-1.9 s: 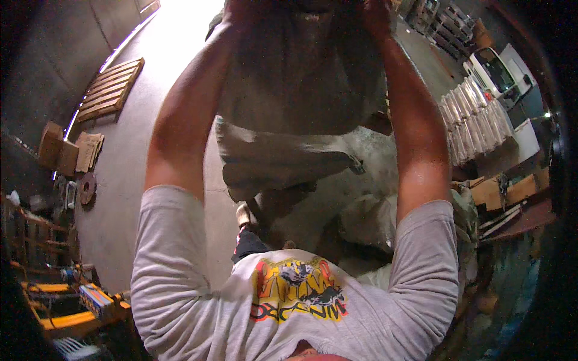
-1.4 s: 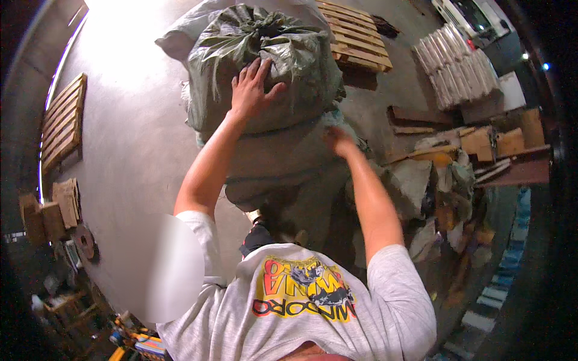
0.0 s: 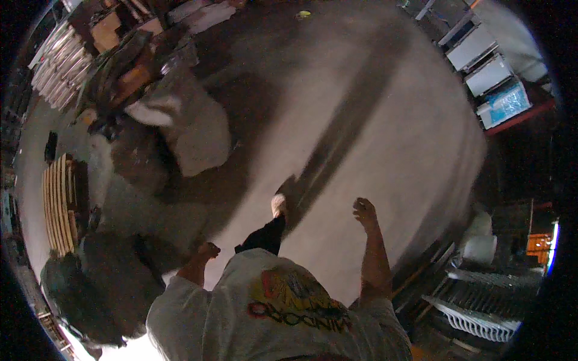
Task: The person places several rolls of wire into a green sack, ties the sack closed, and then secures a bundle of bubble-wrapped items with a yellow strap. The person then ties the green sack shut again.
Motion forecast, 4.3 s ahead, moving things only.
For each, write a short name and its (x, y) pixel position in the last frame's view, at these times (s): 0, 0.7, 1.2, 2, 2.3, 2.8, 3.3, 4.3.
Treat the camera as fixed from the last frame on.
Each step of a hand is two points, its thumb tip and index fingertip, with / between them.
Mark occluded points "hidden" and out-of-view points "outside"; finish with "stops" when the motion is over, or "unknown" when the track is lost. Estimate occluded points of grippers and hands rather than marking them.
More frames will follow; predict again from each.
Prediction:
roll of yellow plastic twine: (304, 14) (304, 14) (304, 14) (304, 14) (300, 14) (297, 16) outside outside
left hand: (220, 252)/(219, 251) (272, 124)/(270, 128) (282, 80)/(280, 83) (290, 21)/(289, 20) (298, 22)/(299, 18) (298, 22)/(296, 18) outside (243, 1)/(235, 5)
right hand: (355, 204)/(356, 200) (387, 150)/(385, 154) (374, 62)/(376, 62) (323, 27)/(324, 29) (302, 30)/(300, 30) (299, 32)/(299, 31) (315, 22)/(316, 23) outside

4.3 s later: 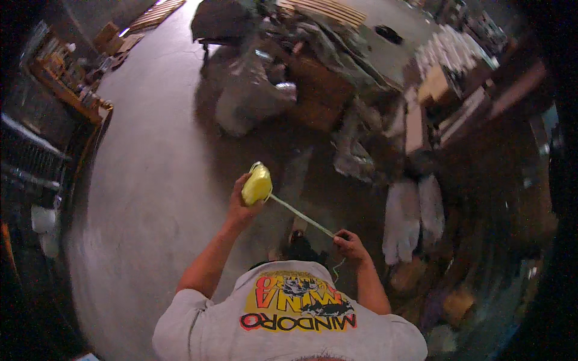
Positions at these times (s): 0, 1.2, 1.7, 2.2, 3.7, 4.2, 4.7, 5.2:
roll of yellow plastic twine: (256, 184) (113, 67) (86, 77) (109, 29) outside outside outside outside
left hand: (262, 203)/(251, 177) (116, 71)/(113, 72) (88, 74)/(86, 78) (110, 29)/(108, 31) outside outside outside outside
right hand: (336, 238)/(336, 239) (184, 48)/(187, 50) (172, 28)/(176, 29) (167, 27)/(169, 30) outside outside outside outside

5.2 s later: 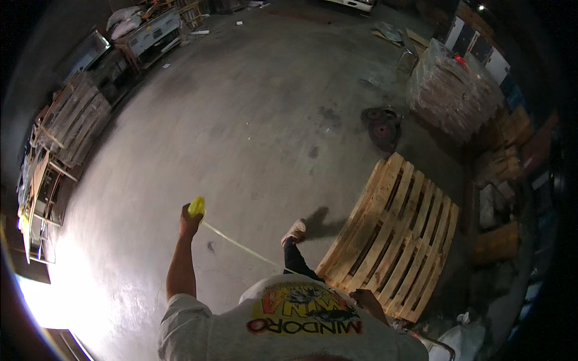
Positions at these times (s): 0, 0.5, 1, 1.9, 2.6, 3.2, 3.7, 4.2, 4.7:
roll of yellow plastic twine: (197, 208) (235, 190) (296, 68) (361, 38) (450, 44) (451, 57) stops
left hand: (201, 215)/(190, 204) (244, 186)/(233, 185) (302, 65)/(296, 61) (366, 36)/(362, 33) (446, 43)/(448, 39) (461, 54)/(462, 57) (445, 48)/(448, 48) (419, 60)/(418, 62) (416, 86)/(417, 86)
right hand: (354, 291)/(353, 294) (377, 141)/(379, 147) (382, 133)/(383, 137) (420, 70)/(420, 73) (456, 51)/(456, 55) (455, 61)/(455, 64) (453, 67)/(453, 70) (442, 49)/(442, 51) (433, 57)/(434, 59)

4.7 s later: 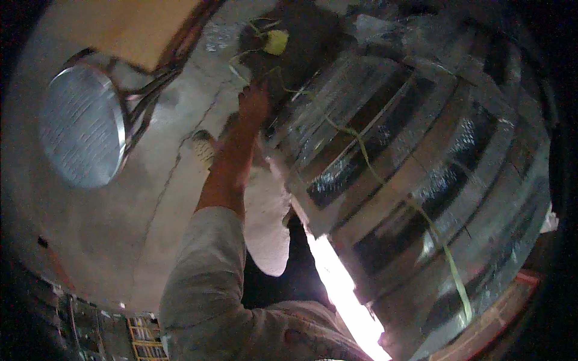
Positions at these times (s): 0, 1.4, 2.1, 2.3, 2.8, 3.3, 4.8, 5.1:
right hand: (402, 280)/(402, 276) (418, 340)/(419, 335) (395, 324)/(397, 321) (404, 330)/(405, 326) (403, 333)/(399, 331) (403, 318)/(401, 316) (376, 328)/(376, 324) (379, 327)/(378, 322)

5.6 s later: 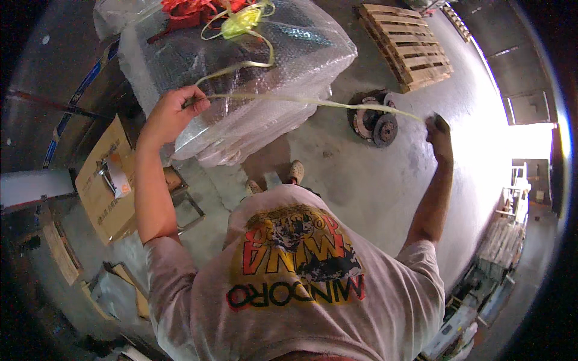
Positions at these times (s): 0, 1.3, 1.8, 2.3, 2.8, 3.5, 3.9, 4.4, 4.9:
small metal cutting blade: (437, 120) (255, 81) (251, 68) (244, 50) (237, 44) (275, 40) (262, 64) (267, 150) (299, 107)
cut lengths of yellow twine: hidden hidden hidden hidden hidden (191, 106) (203, 146) (251, 109) (250, 85)
left hand: (209, 101)/(202, 100) (199, 149)/(199, 143) (196, 136)/(194, 135) (244, 72)/(242, 37) (255, 73)/(245, 68) (190, 78)/(198, 86) (194, 117)/(204, 114) (253, 44)/(262, 54) (224, 21)/(230, 24)
right hand: (428, 122)/(427, 122) (261, 89)/(254, 91) (210, 102)/(210, 101) (256, 59)/(251, 54) (255, 59)/(253, 53) (281, 51)/(267, 59) (267, 72)/(265, 84) (274, 157)/(266, 154) (298, 114)/(288, 122)

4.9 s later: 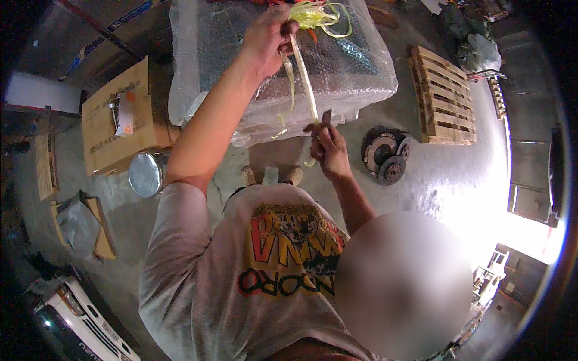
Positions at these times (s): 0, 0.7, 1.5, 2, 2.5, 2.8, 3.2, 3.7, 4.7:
small metal cutting blade: (326, 120) (325, 112) (312, 157) (290, 182) (359, 104) (324, 28) (311, 21) (391, 41) (380, 82)
cut lengths of yellow twine: (290, 81) (265, 68) (266, 103) (277, 114) (269, 87) (243, 102) (242, 137) (260, 124) (306, 100)
left hand: (291, 10)/(295, 16) outside (284, 19)/(269, 27) (327, 34)/(320, 30) (277, 13)/(280, 14) (239, 43)/(236, 44) (300, 78)/(296, 71) (310, 64)/(304, 48) (339, 74)/(329, 79)
right hand: (322, 126)/(310, 129) (330, 120)/(327, 131) (312, 165)/(308, 167) (294, 189)/(294, 187) (351, 135)/(344, 127) (319, 39)/(306, 52) (317, 34)/(315, 29) (381, 45)/(363, 47) (369, 97)/(362, 100)

